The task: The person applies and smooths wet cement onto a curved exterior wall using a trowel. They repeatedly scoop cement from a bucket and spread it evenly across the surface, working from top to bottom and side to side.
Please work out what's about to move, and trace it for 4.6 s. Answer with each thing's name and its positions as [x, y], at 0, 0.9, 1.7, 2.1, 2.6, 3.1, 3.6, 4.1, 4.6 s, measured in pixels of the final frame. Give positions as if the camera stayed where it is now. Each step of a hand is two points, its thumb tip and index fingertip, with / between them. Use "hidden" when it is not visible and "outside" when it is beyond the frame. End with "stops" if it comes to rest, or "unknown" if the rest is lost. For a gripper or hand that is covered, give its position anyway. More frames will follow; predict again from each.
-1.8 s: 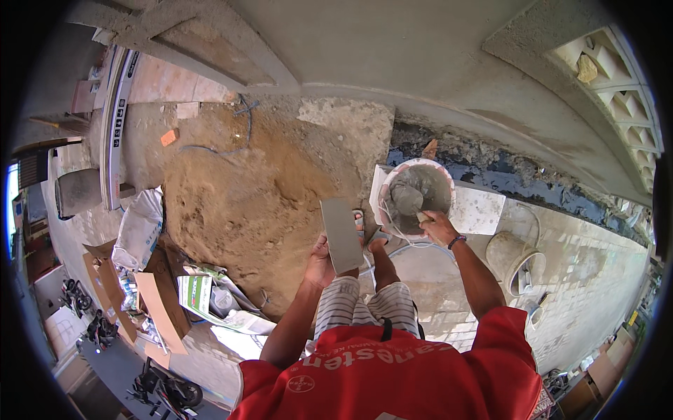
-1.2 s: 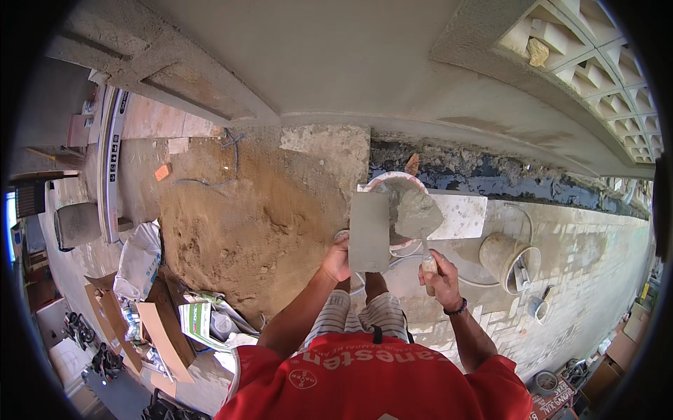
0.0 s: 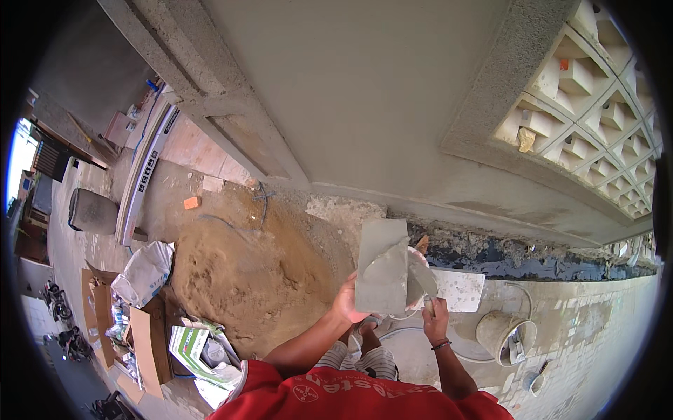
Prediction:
rectangular plastering float with block handle: [382, 266] [331, 158] [328, 130] [327, 99] [313, 5] hidden [367, 128] [335, 157] [330, 120]
scooping trowel with wooden handle: [424, 281] [397, 269] [407, 282] [412, 289] stops
left hand: [354, 276]/[374, 266] [330, 168]/[326, 153] [330, 141]/[321, 137] [325, 109]/[316, 110] [316, 7]/[307, 20] unknown
right hand: [424, 309]/[429, 296] [390, 274]/[395, 258] [343, 149]/[339, 131] [342, 121]/[332, 104] [345, 21]/outside unknown

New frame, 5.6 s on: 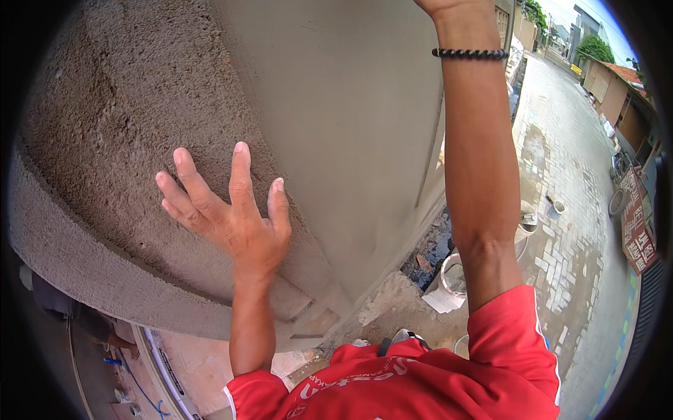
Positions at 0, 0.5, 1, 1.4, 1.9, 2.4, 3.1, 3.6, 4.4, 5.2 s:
rectangular plastering float with block handle: [372, 260] [377, 262] [378, 235] [392, 127] [381, 219] [372, 270] [386, 138] outside [393, 243] [409, 222]
left hand: [271, 186]/[247, 146] [218, 200]/[174, 170] [231, 209]/[188, 174] [257, 208]/[214, 169] [247, 201]/[214, 168] [226, 207]/[181, 175] [249, 212]/[215, 179] [264, 203]/[237, 171] [218, 213]/[180, 177] [219, 213]/[164, 182]
right hand: outside [384, 264]/[382, 257] [382, 235]/[380, 233] [399, 120]/[397, 123] outside [373, 270]/[370, 268] [396, 134]/[391, 133] outside [401, 246]/[398, 239] [415, 225]/[413, 219]

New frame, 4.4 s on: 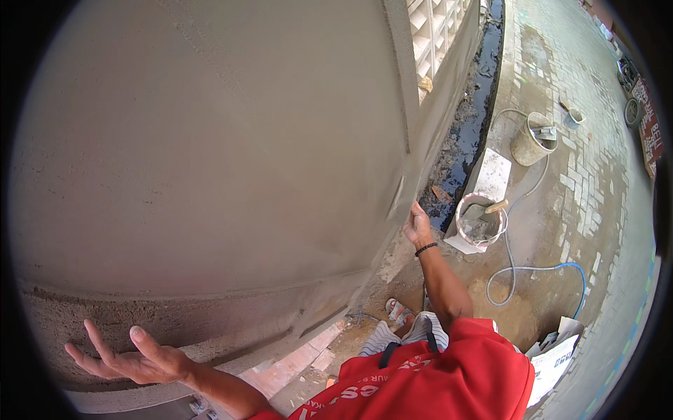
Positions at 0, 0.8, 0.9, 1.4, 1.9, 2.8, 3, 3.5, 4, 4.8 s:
rectangular plastering float with block handle: [399, 199] [412, 176] [400, 204] [389, 166] outside hidden hidden hidden hidden outside
left hand: [128, 326]/[86, 316] [123, 337]/[81, 330] [121, 332]/[78, 323] [140, 338]/[91, 328] [161, 336]/[107, 322] [163, 315]/[117, 304] [160, 314]/[115, 303] [156, 309]/[115, 299] [149, 336]/[106, 327] [153, 322]/[119, 314]
right hand: [409, 203]/[405, 193] [419, 180]/[417, 171] [405, 208]/[404, 204] [398, 165]/[395, 159] outside unknown

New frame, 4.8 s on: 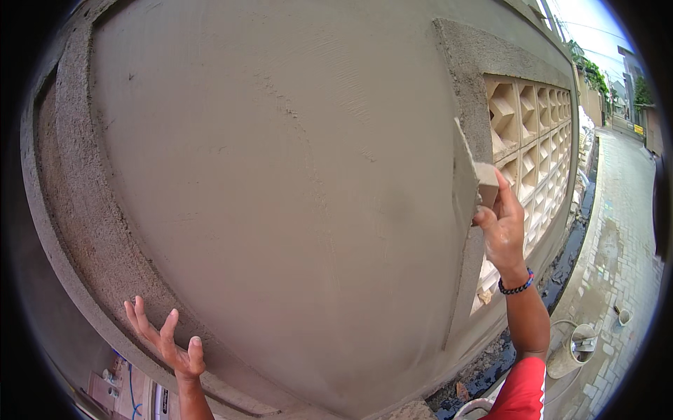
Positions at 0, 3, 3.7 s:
rectangular plastering float with block handle: [470, 176] [405, 381] [439, 301]
left hand: [189, 341]/[170, 316] [126, 323]/[130, 307] [189, 361]/[171, 330]
right hand: [468, 209]/[476, 168] [408, 384]/[407, 384] [444, 301]/[448, 298]

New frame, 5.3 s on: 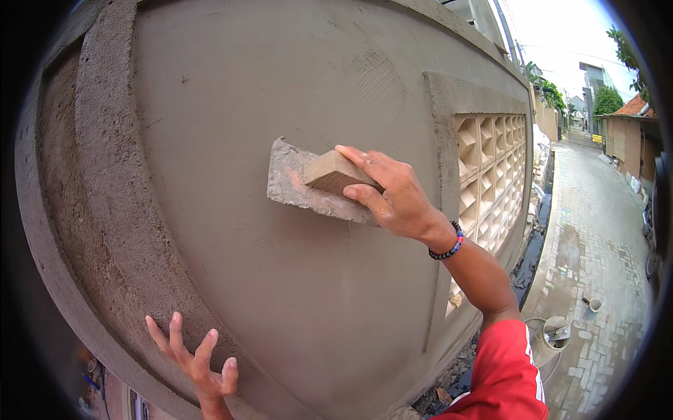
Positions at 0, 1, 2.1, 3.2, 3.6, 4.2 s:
rectangular plastering float with block handle: [326, 183] [354, 367] [231, 81] [250, 62] [268, 255] [340, 385]
left hand: [228, 359]/[208, 334] [223, 357]/[201, 327] [241, 348]/[231, 327] [237, 352]/[226, 329] [233, 354]/[221, 329] [224, 346]/[211, 319]
right hand: [354, 176]/[353, 134] [372, 373]/[353, 372] [244, 73]/[255, 50] [284, 69]/[269, 31] [308, 246]/[273, 227] [356, 381]/[338, 379]

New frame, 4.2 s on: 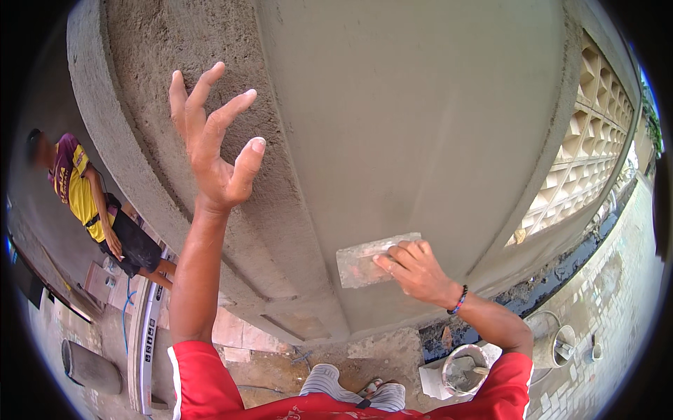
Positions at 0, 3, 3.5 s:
rectangular plastering float with block handle: [377, 260] [395, 287] [416, 293]
right hand: [397, 264]/[379, 251] [398, 291]/[401, 294] [413, 302]/[419, 290]

